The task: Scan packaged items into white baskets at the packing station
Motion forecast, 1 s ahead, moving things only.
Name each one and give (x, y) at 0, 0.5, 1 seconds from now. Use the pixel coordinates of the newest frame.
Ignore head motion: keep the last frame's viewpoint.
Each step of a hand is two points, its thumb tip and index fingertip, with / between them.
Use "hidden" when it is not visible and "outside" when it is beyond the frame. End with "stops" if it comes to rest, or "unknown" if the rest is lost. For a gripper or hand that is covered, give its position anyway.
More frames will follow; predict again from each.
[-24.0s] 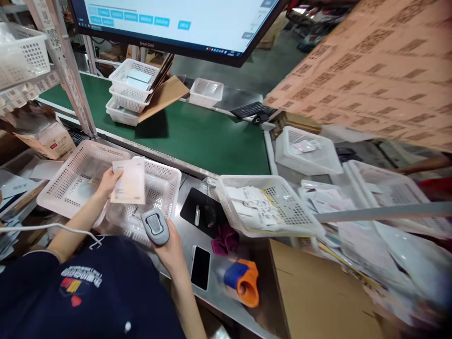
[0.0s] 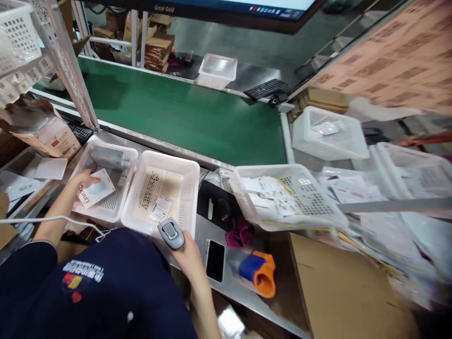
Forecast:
gray handheld barcode scanner: (171, 233) (187, 200) (170, 178)
pale blue and white product box: (96, 187) (138, 172) (151, 170)
left hand: (99, 178)/(94, 173) (128, 191)/(138, 185) (153, 198)/(163, 196)
right hand: (167, 240)/(172, 237) (185, 212)/(186, 205) (168, 193)/(166, 185)

